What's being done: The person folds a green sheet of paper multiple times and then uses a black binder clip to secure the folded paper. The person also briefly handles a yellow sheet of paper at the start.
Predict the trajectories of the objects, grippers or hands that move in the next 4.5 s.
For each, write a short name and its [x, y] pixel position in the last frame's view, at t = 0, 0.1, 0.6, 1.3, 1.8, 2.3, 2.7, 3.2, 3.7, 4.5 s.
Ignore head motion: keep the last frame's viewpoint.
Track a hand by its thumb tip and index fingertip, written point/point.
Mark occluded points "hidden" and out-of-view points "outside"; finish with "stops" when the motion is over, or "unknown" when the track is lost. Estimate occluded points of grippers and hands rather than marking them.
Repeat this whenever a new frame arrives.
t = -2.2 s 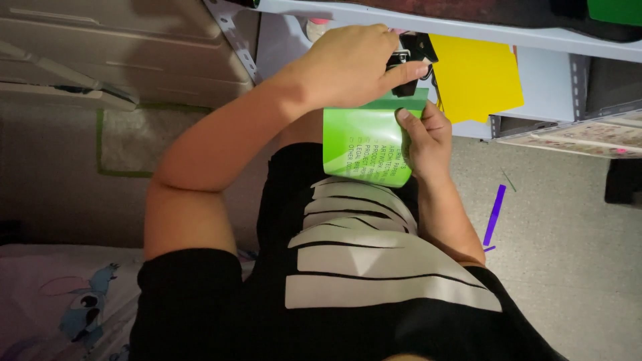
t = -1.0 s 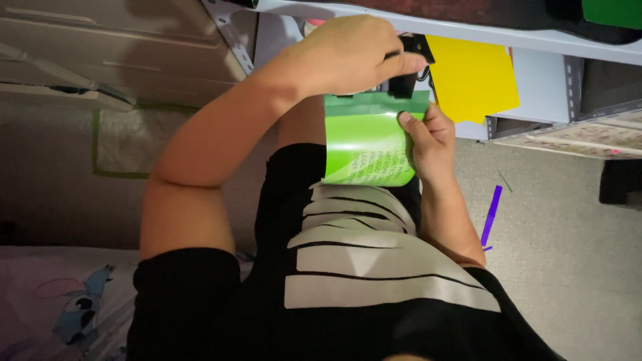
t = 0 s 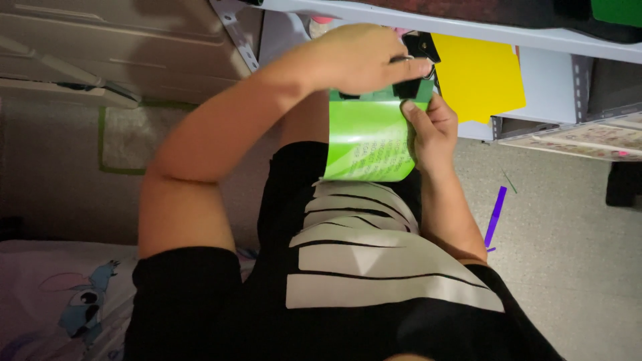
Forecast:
black hole punch: [397, 80] [393, 77] [394, 74] [401, 60] [402, 60] [411, 60] [411, 61] [402, 68] stops
left hand: [431, 67]/[377, 81] [430, 57]/[370, 64] [438, 54]/[383, 60] [358, 57]/[358, 56] [359, 59]/[358, 62] [360, 36]/[378, 22] [414, 45]/[417, 41] [413, 45]/[370, 56] [439, 59]/[385, 62] [440, 60]/[389, 63]
right hand: [407, 106]/[405, 100] [405, 101]/[403, 94] [408, 97]/[405, 91] [415, 92]/[416, 80] [417, 92]/[416, 81] [422, 91]/[421, 84] [420, 93]/[418, 88] [408, 96]/[406, 85] [411, 91]/[409, 84] [412, 92]/[410, 83]

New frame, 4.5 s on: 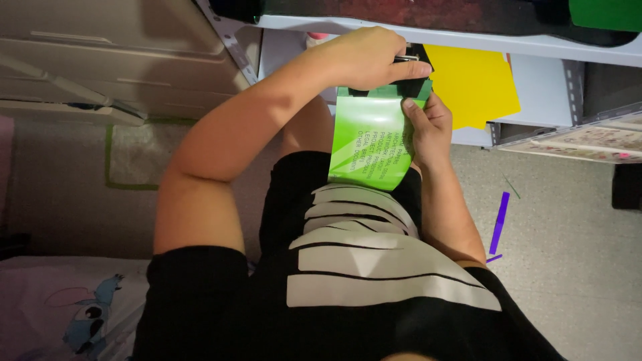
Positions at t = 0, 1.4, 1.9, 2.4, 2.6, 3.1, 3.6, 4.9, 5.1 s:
green printed sheet: [373, 134] [371, 138] [366, 136] [369, 135] [374, 126] [342, 145] [347, 143] [337, 141] [342, 139]
black hole punch: [395, 74] [395, 83] [392, 74] [388, 73] [393, 72] [400, 112] [412, 111] [414, 99] [427, 94]
left hand: [429, 70]/[382, 75] [423, 72]/[386, 70] [428, 75]/[378, 69] [397, 80]/[393, 47] [369, 101]/[374, 49] [364, 112]/[357, 109] [368, 111]/[362, 116] [353, 122]/[327, 107] [358, 124]/[338, 117]
right hand: [406, 101]/[404, 93] [398, 107]/[397, 96] [395, 103]/[393, 95] [404, 103]/[403, 91] [406, 103]/[408, 92] [393, 105]/[401, 97] [416, 93]/[416, 91] [424, 91]/[428, 70] [462, 76]/[444, 81]

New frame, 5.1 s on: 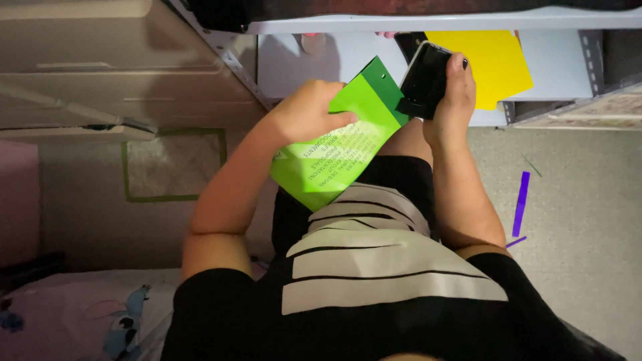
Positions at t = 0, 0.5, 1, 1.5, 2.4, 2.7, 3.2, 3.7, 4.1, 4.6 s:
green printed sheet: [341, 135] [341, 139] [346, 125] [378, 105] [397, 126] [391, 142] [391, 153] [390, 148] [382, 141] [383, 151]
black hole punch: [424, 80] [413, 86] [388, 57] [354, 58] [355, 131] [357, 150] [358, 156] [359, 152] [357, 143] [354, 133]
left hand: [355, 118]/[335, 114] [359, 120]/[362, 111] [370, 62]/[379, 20] [365, 81]/[336, 18] [387, 157]/[354, 104] [391, 187]/[349, 124] [388, 196]/[358, 128] [388, 183]/[362, 117] [385, 155]/[359, 106] [380, 141]/[360, 96]
right hand: [459, 58]/[442, 65] [412, 72]/[410, 49] [430, 25]/[427, 0] [404, 73]/[396, 69] [389, 127]/[391, 115] [401, 149]/[397, 134] [398, 160]/[394, 145] [401, 150]/[396, 140] [397, 144]/[394, 138] [394, 135]/[393, 133]

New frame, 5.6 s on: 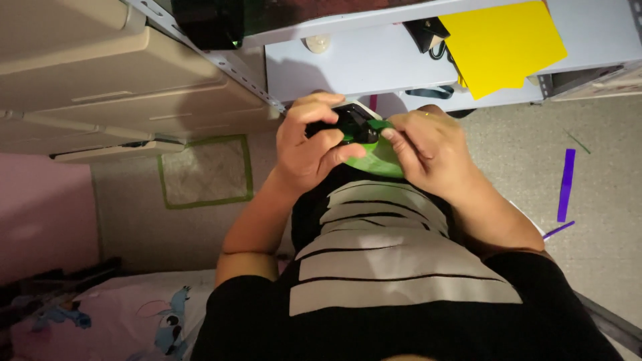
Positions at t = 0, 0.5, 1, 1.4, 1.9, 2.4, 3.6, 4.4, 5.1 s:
green printed sheet: [377, 152] [373, 146] [376, 139] [378, 152] [379, 131] [379, 134] [378, 139] [378, 132] [386, 148]
black hole punch: [348, 122] [349, 94] [351, 87] [347, 106] [341, 77] [339, 72] [338, 84] [352, 96] [348, 147]
left hand: [364, 148]/[338, 141] [367, 104]/[338, 104] [368, 89]/[334, 93] [364, 115]/[332, 111] [360, 40]/[322, 58] [366, 30]/[326, 53] [359, 44]/[320, 64] [365, 135]/[333, 106] [365, 161]/[329, 161]
right hand: [386, 129]/[387, 130] [383, 110]/[388, 110] [385, 95]/[403, 111] [386, 118]/[403, 133] [378, 72]/[384, 80] [384, 74]/[391, 83] [378, 84]/[384, 90] [390, 105]/[392, 114] [399, 151]/[388, 147]

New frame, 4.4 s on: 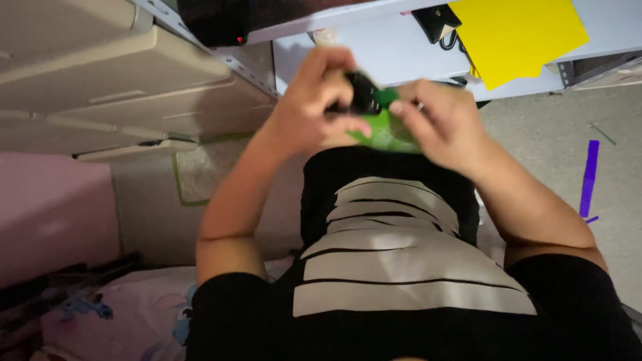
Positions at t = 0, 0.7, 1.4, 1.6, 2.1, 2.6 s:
green printed sheet: [385, 130] [392, 147] [395, 146] [396, 148] [394, 146] [381, 159]
black hole punch: [358, 94] [354, 146] [367, 147] [366, 149] [362, 138] [364, 120]
left hand: [372, 133]/[339, 105] [371, 161]/[335, 161] [376, 143]/[352, 160] [381, 164]/[342, 165] [376, 172]/[353, 147] [370, 119]/[348, 132]
right hand: [397, 103]/[399, 112] [405, 150]/[395, 145] [412, 146]/[396, 136] [415, 148]/[401, 141] [415, 140]/[406, 137] [397, 137]/[406, 136]

